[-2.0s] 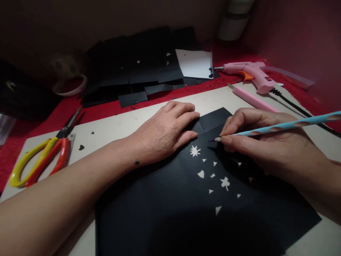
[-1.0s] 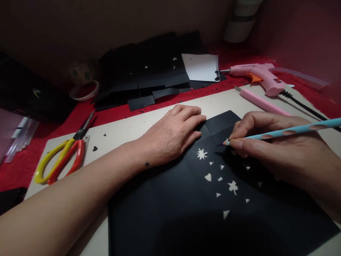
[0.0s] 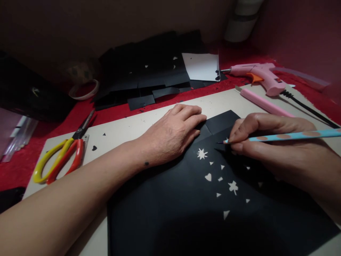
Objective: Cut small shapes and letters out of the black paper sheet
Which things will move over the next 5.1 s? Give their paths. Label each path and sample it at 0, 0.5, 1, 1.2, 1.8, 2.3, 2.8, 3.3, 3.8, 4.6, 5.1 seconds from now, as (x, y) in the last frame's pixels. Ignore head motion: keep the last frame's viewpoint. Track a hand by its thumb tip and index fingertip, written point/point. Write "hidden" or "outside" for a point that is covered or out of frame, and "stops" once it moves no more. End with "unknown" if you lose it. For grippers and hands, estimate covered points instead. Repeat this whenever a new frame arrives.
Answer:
light blue pencil: (288, 137) (286, 137) (285, 140) (285, 141) (287, 142) (287, 148) (307, 140) (322, 134) (293, 148) (290, 146) (289, 146)
right hand: (224, 142)/(234, 147) (221, 138)/(232, 141) (223, 139)/(233, 142) (220, 139)/(232, 144) (223, 140)/(234, 144) (225, 144)/(234, 149) (237, 136)/(246, 139) (244, 131)/(256, 131) (228, 145)/(234, 148) (224, 145)/(235, 154) (223, 144)/(232, 153)

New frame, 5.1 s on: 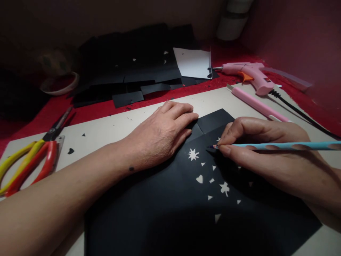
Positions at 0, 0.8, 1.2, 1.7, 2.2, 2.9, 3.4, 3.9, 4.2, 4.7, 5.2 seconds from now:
light blue pencil: (280, 146) (278, 145) (277, 144) (269, 151) (265, 149) stops
left hand: (190, 130)/(198, 118) (189, 130)/(197, 118) (190, 129)/(198, 117) (194, 135)/(199, 117) stops

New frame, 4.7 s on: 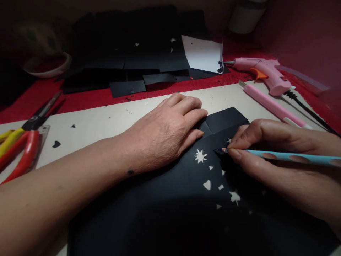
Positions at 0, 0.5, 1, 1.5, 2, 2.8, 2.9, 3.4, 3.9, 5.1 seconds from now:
light blue pencil: (290, 157) (289, 158) (288, 157) (288, 157) (287, 157) (285, 157) (285, 158) (284, 159) (285, 162) (284, 157)
left hand: (203, 134)/(206, 116) (203, 134)/(207, 115) (202, 135)/(207, 117) (211, 140)/(207, 115) stops
right hand: (224, 145)/(234, 157) (223, 147)/(233, 159) (224, 147)/(233, 158) (223, 146)/(234, 158) (226, 150)/(235, 161) (222, 147)/(233, 159) (223, 148)/(232, 161) (225, 147)/(233, 162) (224, 149)/(236, 167) (225, 146)/(232, 159)

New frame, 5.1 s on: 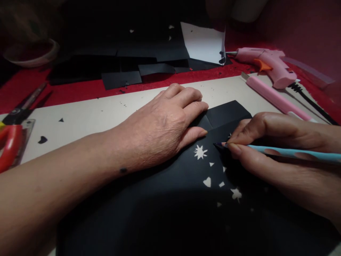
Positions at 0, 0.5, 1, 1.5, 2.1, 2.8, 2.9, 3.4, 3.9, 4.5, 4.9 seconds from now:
right hand: (226, 141)/(234, 155) (229, 141)/(235, 155) (229, 145)/(235, 159) (229, 146)/(237, 161) (225, 148)/(232, 159) (228, 142)/(233, 152) (239, 137)/(239, 148) (227, 146)/(235, 158) (226, 144)/(236, 158) (226, 145)/(235, 159) (226, 149)/(234, 162)

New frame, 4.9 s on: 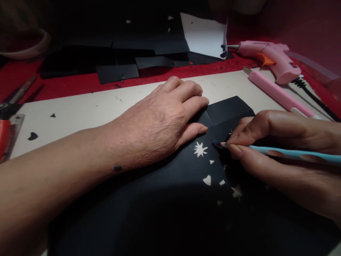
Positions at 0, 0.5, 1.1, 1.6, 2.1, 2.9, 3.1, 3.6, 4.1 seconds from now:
light blue pencil: (293, 154) (292, 156) (293, 157) (294, 155) (296, 152) (296, 152) (295, 148) stops
right hand: (227, 146)/(236, 159) (229, 149)/(234, 161) (231, 148)/(236, 162) (229, 146)/(238, 155) (235, 141)/(243, 151) (238, 142)/(244, 154) (237, 137)/(246, 155) (233, 134)/(242, 151) (235, 135)/(244, 154)

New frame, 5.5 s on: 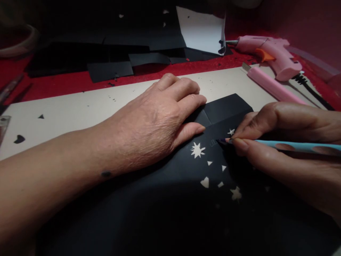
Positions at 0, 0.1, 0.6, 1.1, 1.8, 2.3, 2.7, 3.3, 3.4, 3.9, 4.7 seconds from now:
light blue pencil: (295, 146) (294, 147) (295, 147) (294, 147) (294, 149) (294, 151) (294, 151) (291, 156) (290, 156) (290, 158) (296, 153)
right hand: (229, 137)/(238, 151) (233, 133)/(242, 150) (232, 134)/(240, 149) (234, 136)/(241, 152) (233, 137)/(239, 149) (233, 141)/(245, 152) (235, 143)/(247, 150) (231, 149)/(241, 159) (235, 153)/(243, 164) (231, 152)/(235, 162) (241, 136)/(247, 144)

